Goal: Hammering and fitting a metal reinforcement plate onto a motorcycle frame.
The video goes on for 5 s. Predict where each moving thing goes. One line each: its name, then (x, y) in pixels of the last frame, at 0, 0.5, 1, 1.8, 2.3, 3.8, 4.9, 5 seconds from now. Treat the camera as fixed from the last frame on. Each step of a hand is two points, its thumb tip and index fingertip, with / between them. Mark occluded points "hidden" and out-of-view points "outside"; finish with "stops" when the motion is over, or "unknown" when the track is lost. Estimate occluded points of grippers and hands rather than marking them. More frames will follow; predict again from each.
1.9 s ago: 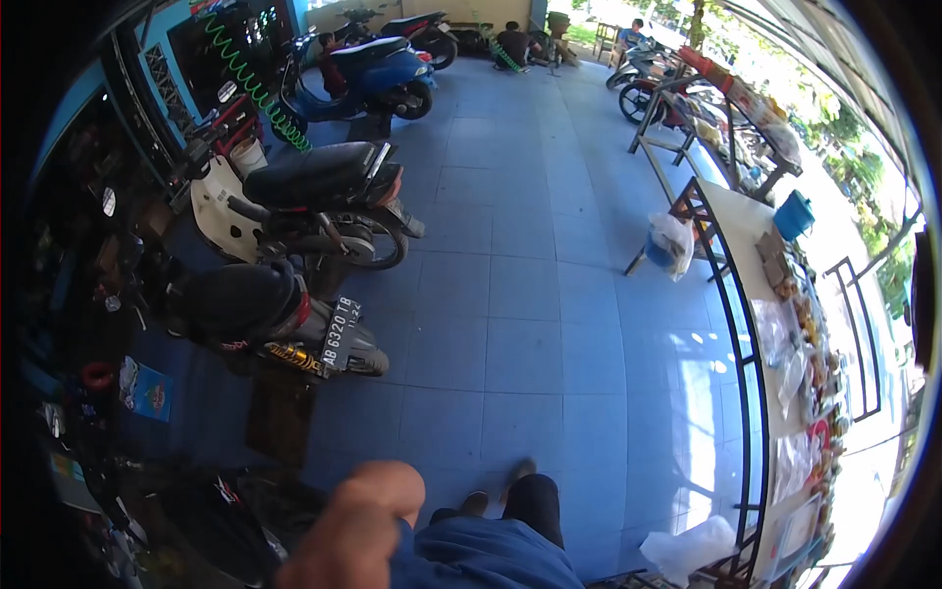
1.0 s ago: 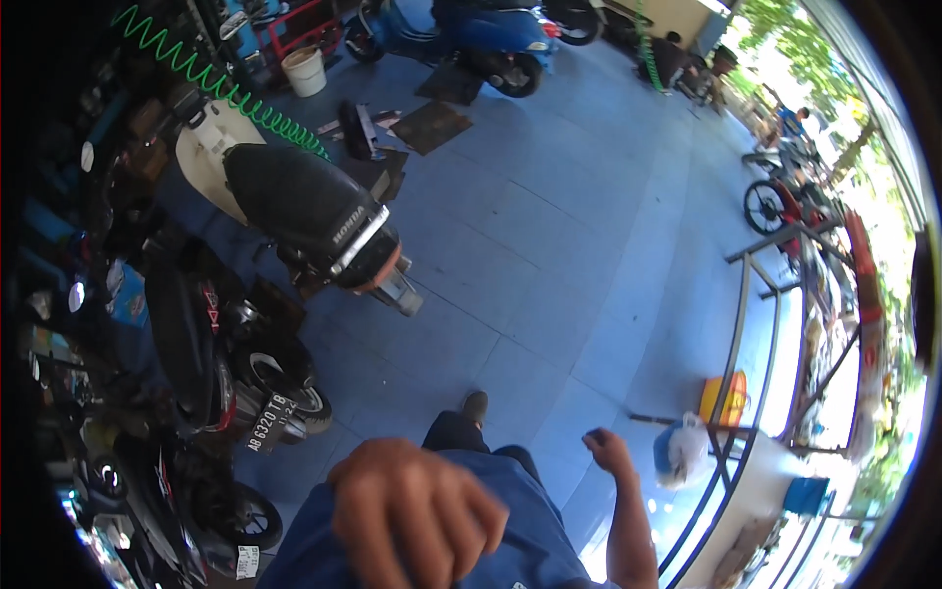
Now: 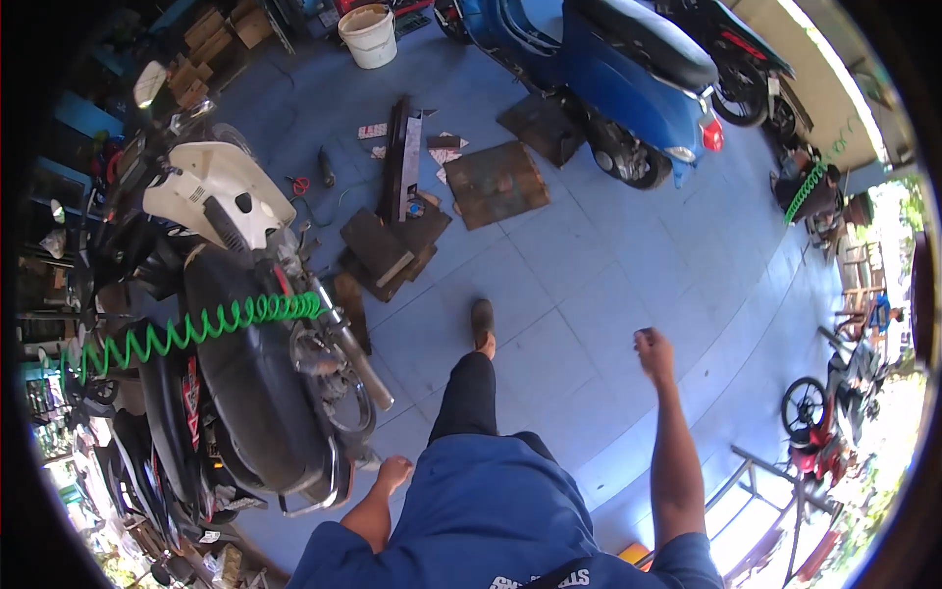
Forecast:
bent brown metal channel plate: (443, 141) (443, 141) (443, 141) (447, 129) (406, 184) outside outside (176, 583)
left hand: (411, 463)/(411, 465) (454, 153)/(454, 160) (451, 153)/(452, 160) (452, 148)/(450, 151) (428, 204)/(421, 209) (441, 579)/(448, 575) outside outside
right hand: (635, 337)/(635, 340) (547, 209)/(547, 219) (522, 176)/(517, 186) (522, 145)/(524, 155) (443, 156)/(421, 146) outside (184, 583)/(183, 581) (175, 576)/(174, 574)

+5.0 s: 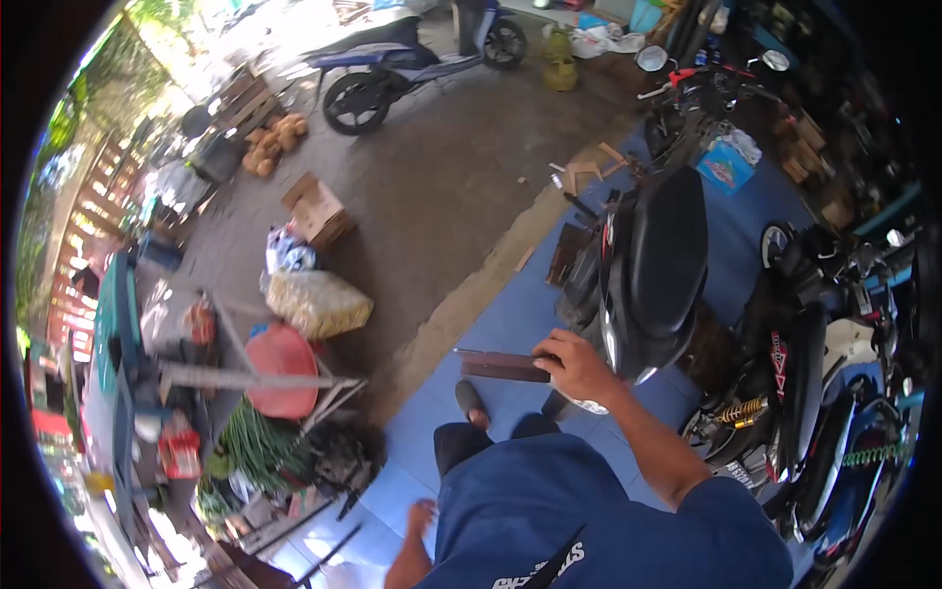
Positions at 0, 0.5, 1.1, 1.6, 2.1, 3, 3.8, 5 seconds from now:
bent brown metal channel plate: (508, 365) (442, 151) (482, 69) (574, 54) (618, 90) (643, 182) (646, 186) (652, 195)
left hand: (425, 499)/(428, 500) (435, 146)/(454, 174) (480, 65)/(492, 82) (575, 51)/(581, 63) (619, 91)/(622, 103) (652, 189)/(654, 200) (647, 193)/(656, 205) (651, 198)/(653, 208)
right hand: (540, 365)/(539, 356) (476, 157)/(474, 152) (507, 106)/(516, 104) (518, 159)/(519, 164) (581, 100)/(583, 105) (593, 144)/(600, 149) (587, 149)/(592, 156) (585, 147)/(590, 156)

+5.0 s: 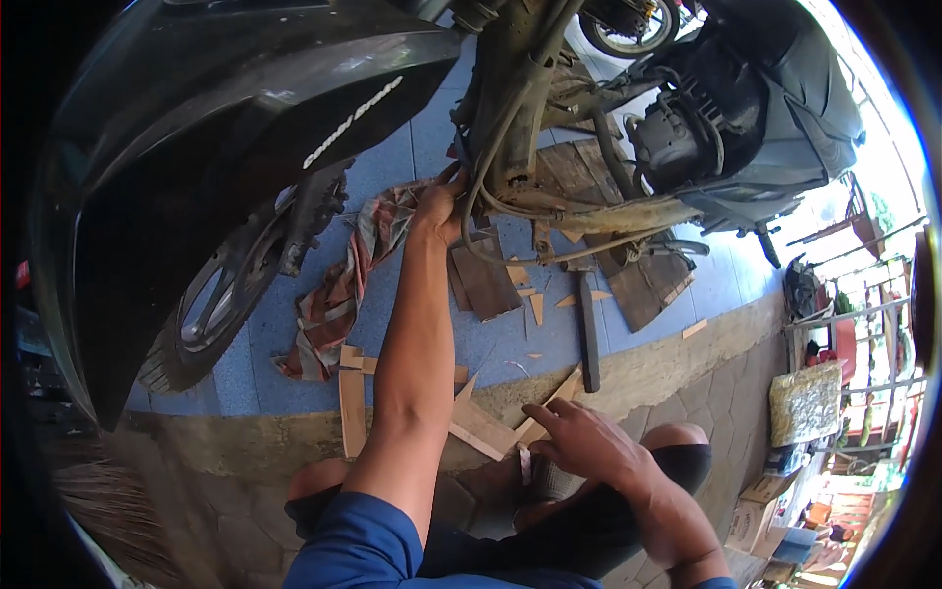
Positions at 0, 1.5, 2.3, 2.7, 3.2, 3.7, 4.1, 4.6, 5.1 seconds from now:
bent brown metal channel plate: (464, 165) (430, 194) (414, 251) (433, 251) (450, 230) (461, 202) (476, 197) (483, 189) (475, 185)
flat brown metal plate: (486, 277) (486, 277) (467, 275) (481, 255) (492, 241) (499, 225) (515, 219) stops
left hand: (464, 168)/(468, 161) (422, 176)/(436, 177) (395, 220)/(413, 229) (423, 213)/(441, 223) (439, 193)/(458, 204) (454, 154)/(481, 170) (460, 143)/(494, 157) (467, 153)/(485, 165) (463, 153)/(481, 164)
right hand: (535, 446)/(532, 407) (490, 301)/(528, 311) (474, 307)/(504, 309) (502, 281)/(503, 283) (511, 259)/(513, 259) (529, 245)/(529, 237) (554, 233)/(543, 226) (556, 232)/(545, 221) (549, 232)/(538, 219)

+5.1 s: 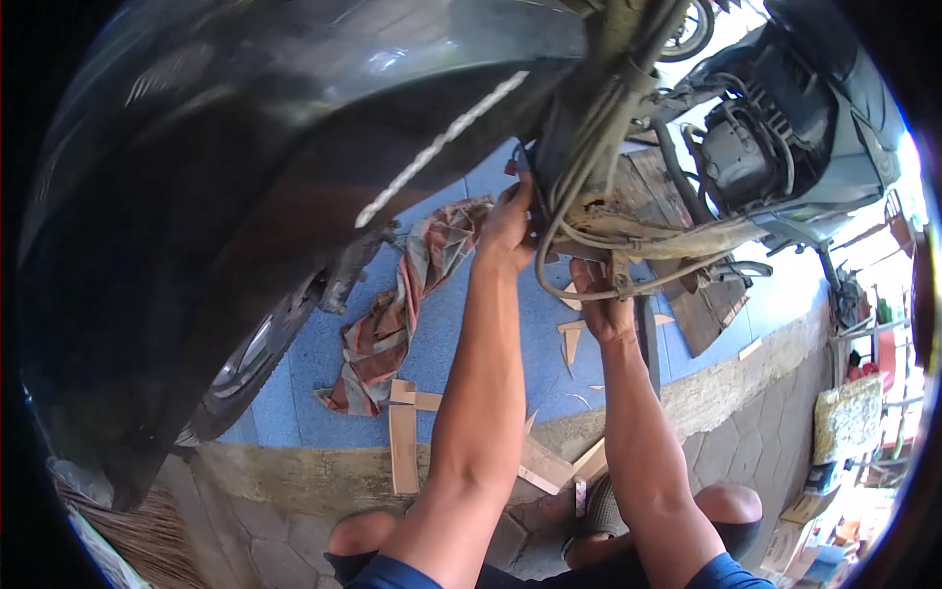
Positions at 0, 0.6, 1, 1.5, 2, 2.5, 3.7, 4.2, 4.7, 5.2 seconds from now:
bent brown metal channel plate: (537, 206) (529, 229) (522, 233) (540, 217) (535, 229) (535, 215) (549, 198) (527, 230) (521, 219) (523, 211)
flat brown metal plate: (578, 246) (562, 243) (558, 244) (572, 246) (563, 247) (566, 246) (585, 247) (560, 248) (547, 245) (548, 245)
left hand: (525, 172)/(542, 182) (529, 183)/(545, 187) (519, 178)/(539, 178) (524, 168)/(557, 179) (533, 173)/(551, 174) (531, 174)/(550, 175) (533, 174)/(563, 184) (524, 179)/(544, 171) stops

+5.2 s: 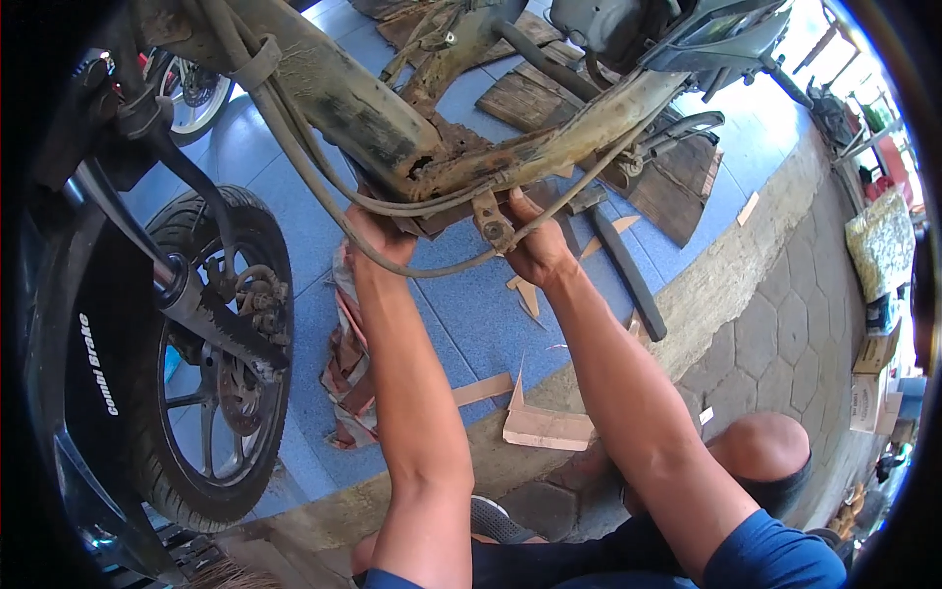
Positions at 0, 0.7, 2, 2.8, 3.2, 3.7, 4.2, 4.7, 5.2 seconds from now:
bent brown metal channel plate: (390, 203) (387, 225) (394, 191) (406, 203) (417, 193) (414, 181) (406, 184) (402, 219) (396, 211)
flat brown metal plate: (445, 215) (467, 210) (508, 194) (490, 198) (488, 199) (488, 191) (477, 202) (453, 212) (445, 217)
left hand: (364, 175)/(385, 152) (355, 203)/(384, 180) (348, 173)/(405, 151) (358, 182)/(405, 167) (382, 173)/(424, 169) (379, 157)/(418, 154) (370, 162)/(409, 160) (365, 161)/(402, 146) (363, 163)/(397, 147)
right hand: (516, 186)/(488, 183) (534, 195)/(514, 197) (562, 194)/(547, 183) (550, 192)/(531, 184) (532, 191)/(514, 184) (527, 188)/(509, 185) (522, 193)/(507, 189) (519, 189)/(493, 192) (514, 189)/(487, 188)

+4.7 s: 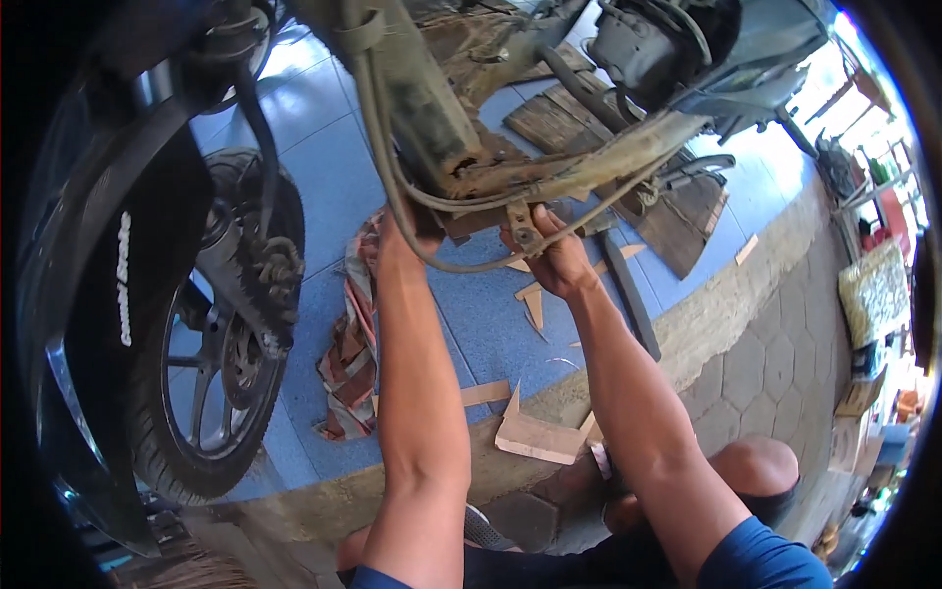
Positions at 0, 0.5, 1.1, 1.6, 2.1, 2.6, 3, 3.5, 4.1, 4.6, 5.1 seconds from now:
bent brown metal channel plate: (427, 218) (423, 210) (420, 219) (400, 208) (421, 187) (431, 188) (427, 185) (432, 181) (408, 216) (404, 224) (403, 216)
flat brown metal plate: (475, 219) (469, 222) (472, 221) (468, 221) (487, 216) (494, 212) (493, 211) (498, 212) (475, 218) (457, 228) (458, 224)
left hand: (401, 157)/(436, 149) (400, 158)/(433, 149) (397, 161)/(428, 150) (380, 179)/(420, 166) (397, 167)/(436, 164) (403, 158)/(446, 152) (400, 156)/(443, 150) (404, 157)/(448, 154) (379, 185)/(425, 175) (380, 193)/(412, 186) (378, 179)/(413, 169)
right hand: (541, 205)/(515, 205) (537, 205)/(510, 201) (536, 208)/(513, 205) (527, 215)/(510, 215) (527, 217)/(515, 207) (540, 206)/(521, 204) (539, 205)/(521, 204) (539, 207)/(525, 201) (534, 211)/(516, 212) (521, 217)/(501, 218) (504, 225)/(493, 214)

